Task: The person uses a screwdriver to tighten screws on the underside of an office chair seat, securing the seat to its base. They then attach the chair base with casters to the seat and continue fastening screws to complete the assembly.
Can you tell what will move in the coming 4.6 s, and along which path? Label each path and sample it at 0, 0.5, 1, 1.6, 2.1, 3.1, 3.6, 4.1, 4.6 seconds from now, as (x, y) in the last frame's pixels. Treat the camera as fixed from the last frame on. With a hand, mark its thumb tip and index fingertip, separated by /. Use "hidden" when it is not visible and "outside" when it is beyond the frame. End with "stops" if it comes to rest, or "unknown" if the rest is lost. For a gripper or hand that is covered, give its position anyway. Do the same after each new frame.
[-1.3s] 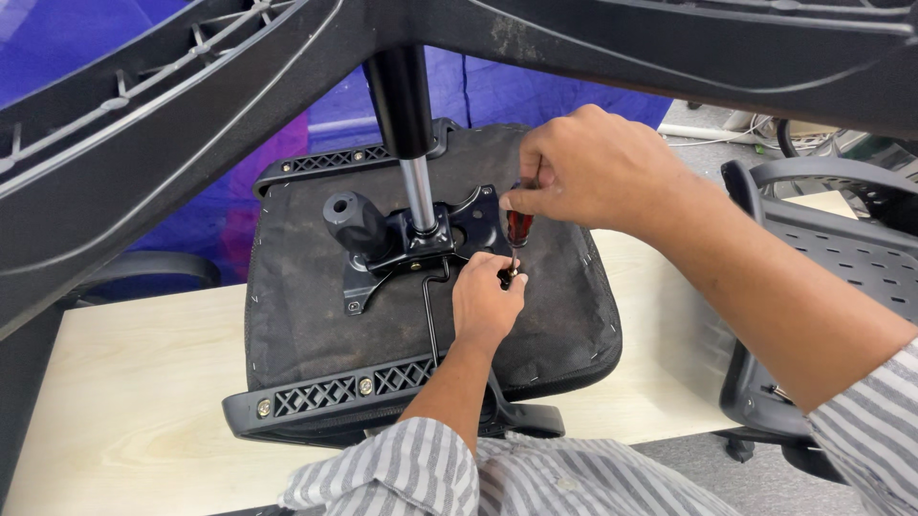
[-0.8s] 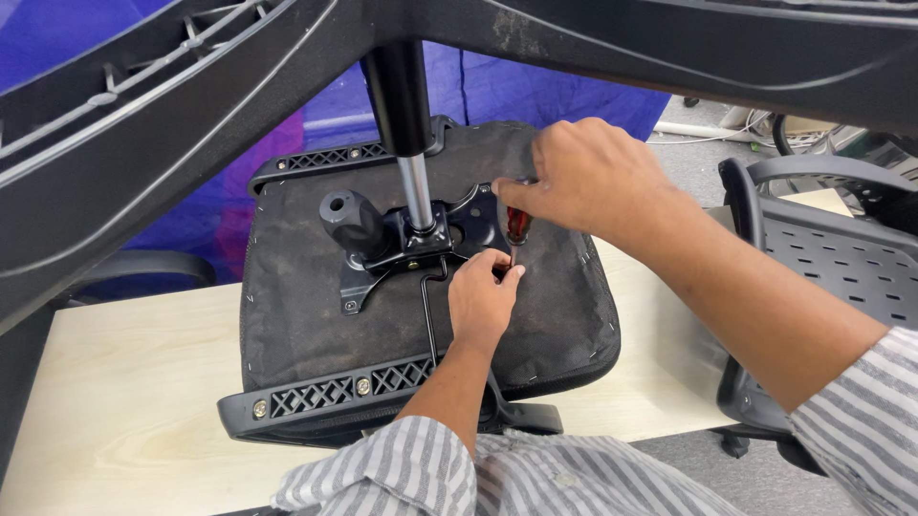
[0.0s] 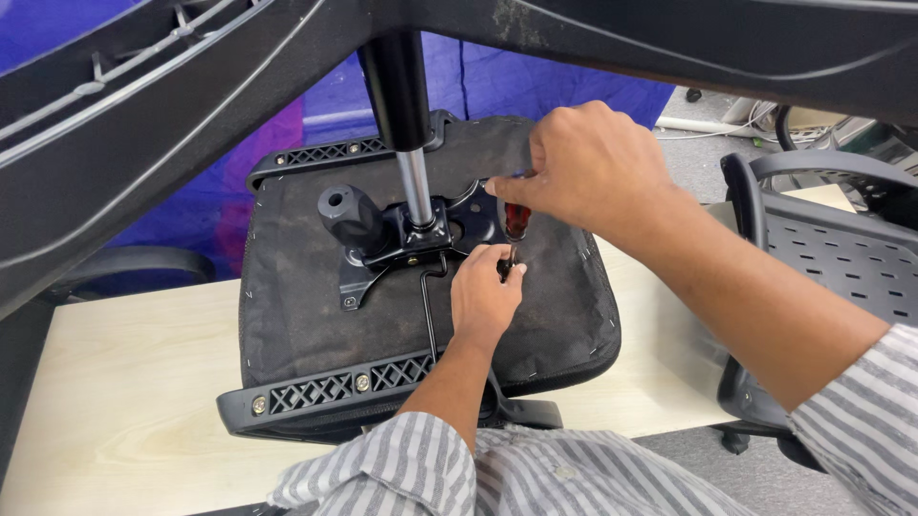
right hand: (501, 193)/(556, 182) (492, 206)/(506, 187) (512, 213)/(512, 188) (506, 210)/(505, 183) (519, 205)/(525, 154) (508, 209)/(525, 194) (531, 249)/(518, 223) (530, 208)/(521, 165) (501, 209)/(521, 174)

